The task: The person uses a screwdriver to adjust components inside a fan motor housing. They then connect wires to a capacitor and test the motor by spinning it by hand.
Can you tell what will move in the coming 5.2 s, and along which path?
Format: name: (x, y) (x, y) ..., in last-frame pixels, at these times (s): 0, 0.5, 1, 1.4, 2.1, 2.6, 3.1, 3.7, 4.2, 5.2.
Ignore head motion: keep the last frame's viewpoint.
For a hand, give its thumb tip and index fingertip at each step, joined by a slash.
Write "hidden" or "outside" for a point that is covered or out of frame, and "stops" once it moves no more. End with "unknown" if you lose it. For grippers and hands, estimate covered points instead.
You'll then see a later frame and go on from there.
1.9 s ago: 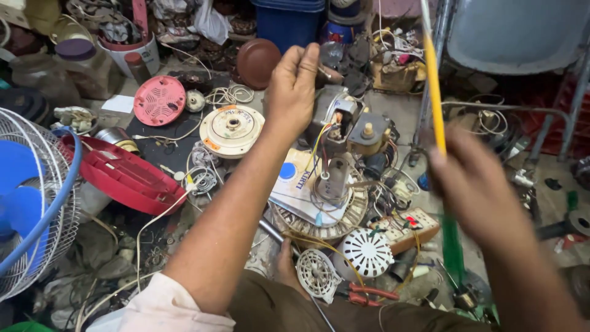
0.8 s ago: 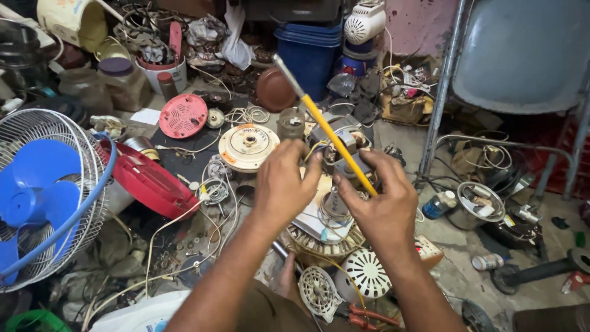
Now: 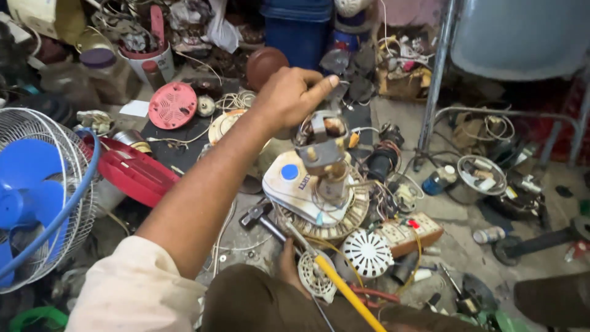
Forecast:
long yellow screwdriver with green handle: (355, 300) (415, 209) (414, 204) (412, 211) (432, 204) (435, 187) (458, 176) (463, 177) (478, 165) (474, 158)
metal fan motor with gearbox: (323, 140) (337, 122) (336, 122) (337, 122) (337, 121) (338, 121) (341, 119) (334, 122) (332, 119) (330, 111)
left hand: (334, 80)/(322, 91) (322, 75)/(312, 87) (319, 74)/(309, 88) (317, 74)/(307, 90) (312, 76)/(307, 87) (311, 75)/(308, 88) (311, 75)/(308, 86) (317, 111)/(318, 96) (328, 141)/(316, 96) (334, 136)/(316, 89)
right hand: (433, 283)/(436, 261) (488, 286)/(484, 257) (482, 279)/(472, 243) (492, 289)/(478, 260) (524, 272)/(492, 229) (511, 258)/(506, 219) (543, 256)/(543, 225) (554, 235)/(554, 224) (564, 210)/(569, 190) (504, 180)/(517, 171)

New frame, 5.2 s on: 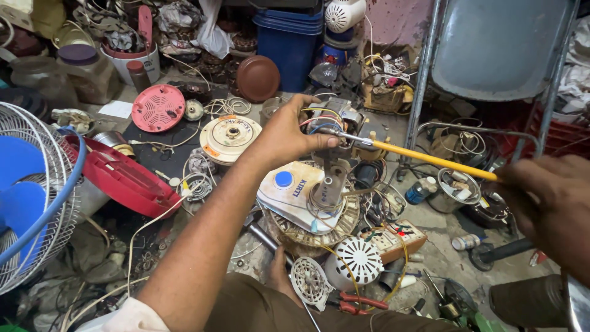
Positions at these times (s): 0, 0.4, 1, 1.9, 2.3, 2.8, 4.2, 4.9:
long yellow screwdriver with green handle: (466, 169) (466, 165) (457, 161) (430, 164) (421, 161) (385, 141) (369, 130) (366, 132)
left hand: (336, 145)/(318, 100) (334, 145)/(315, 101) (339, 146)/(316, 102) (338, 148)/(317, 104) (338, 150)/(318, 103) (337, 153)/(324, 108) (323, 148)/(325, 141) (320, 149)/(335, 132)
right hand: (494, 190)/(505, 182) (478, 179)/(486, 170) (466, 170)/(470, 161) (432, 180)/(439, 175) (427, 176)/(433, 159) (368, 160)/(378, 137) (344, 136)/(360, 115) (341, 139)/(357, 119)

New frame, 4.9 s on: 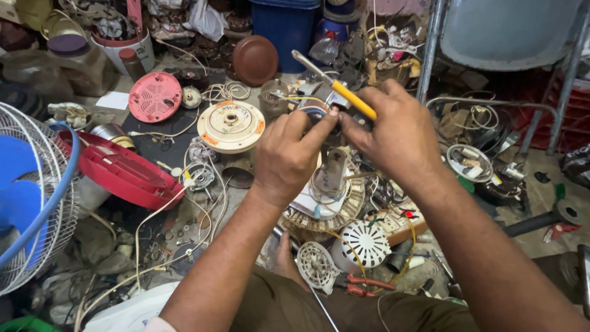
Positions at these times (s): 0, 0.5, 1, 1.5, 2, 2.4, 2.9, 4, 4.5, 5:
long yellow screwdriver with green handle: (367, 111) (364, 113) (364, 113) (365, 112) (366, 109) (376, 106) (381, 101) (413, 124) (411, 118) (407, 115)
metal fan motor with gearbox: (327, 107) (324, 109) (328, 112) (323, 104) (327, 105) (336, 99) (345, 98) (340, 112) stops
left hand: (318, 132)/(333, 113) (320, 133)/(331, 118) (331, 129)/(326, 119) (326, 130)/(325, 113) (328, 130)/(334, 114) (338, 130)/(333, 113) (348, 130)/(345, 114) (235, 232)/(235, 227) (227, 228)/(223, 224) (315, 85)/(308, 54)
right hand: (340, 119)/(357, 98) (340, 120)/(356, 100) (341, 121)/(359, 98) (342, 122)/(359, 99) (344, 122)/(360, 96) (353, 115)/(367, 99) (366, 116)/(374, 98) (366, 135)/(365, 102) (367, 136)/(367, 104) (369, 131)/(381, 101)

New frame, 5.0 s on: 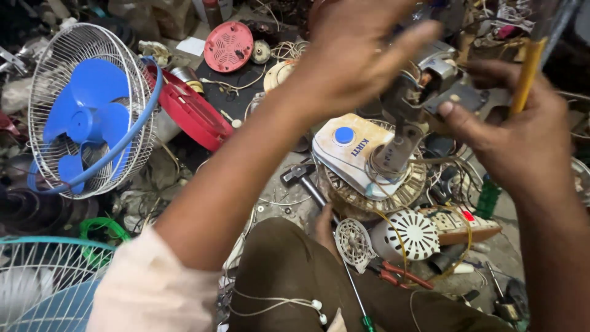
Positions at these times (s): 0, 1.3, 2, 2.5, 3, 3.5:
long yellow screwdriver with green handle: (521, 97) (458, 245) (460, 205) (457, 207) (484, 204) (495, 208)
left hand: (418, 40)/(417, 2) (379, 112)/(429, 39) (393, 120)/(432, 37) (394, 122)/(431, 38) (385, 119)/(435, 37) (389, 121)/(439, 39)
right hand: (463, 109)/(488, 75) (506, 306)/(506, 288) (522, 301)/(529, 273) (525, 309)/(526, 276) (587, 300)/(555, 261) outside/(554, 260)

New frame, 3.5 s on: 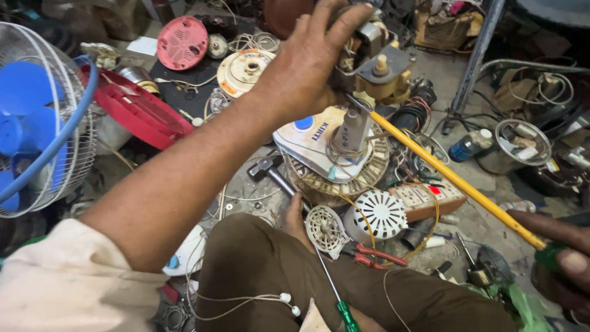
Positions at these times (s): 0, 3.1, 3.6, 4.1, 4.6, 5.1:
long yellow screwdriver with green handle: (455, 179) (467, 164) (471, 166) (467, 165) (474, 167) (472, 168)
metal fan motor with gearbox: (369, 55) hidden (383, 67) (382, 55) stops
right hand: (558, 255)/(513, 222) outside outside outside outside outside

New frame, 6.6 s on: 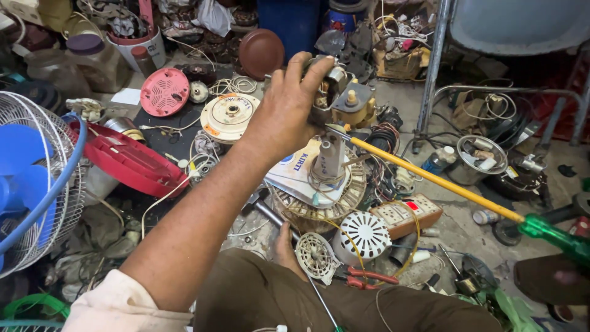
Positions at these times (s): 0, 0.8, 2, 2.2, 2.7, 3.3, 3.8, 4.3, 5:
long yellow screwdriver with green handle: (436, 179) (442, 178) (396, 207) (319, 272) stops
left hand: (314, 133)/(330, 59) (314, 134)/(329, 60) (324, 131)/(334, 55) (319, 126)/(333, 56) (317, 105)/(332, 53) (313, 114)/(331, 53) (310, 116)/(330, 55) (310, 111)/(330, 51) (308, 109)/(330, 53)
right hand: (553, 252)/(548, 231) (552, 254)/(550, 227) (469, 190)/(475, 186) (389, 181)/(390, 170) (340, 129)/(343, 125) (337, 126)/(341, 122) (336, 128)/(336, 130) (341, 124)/(341, 127) (340, 126)/(339, 125)

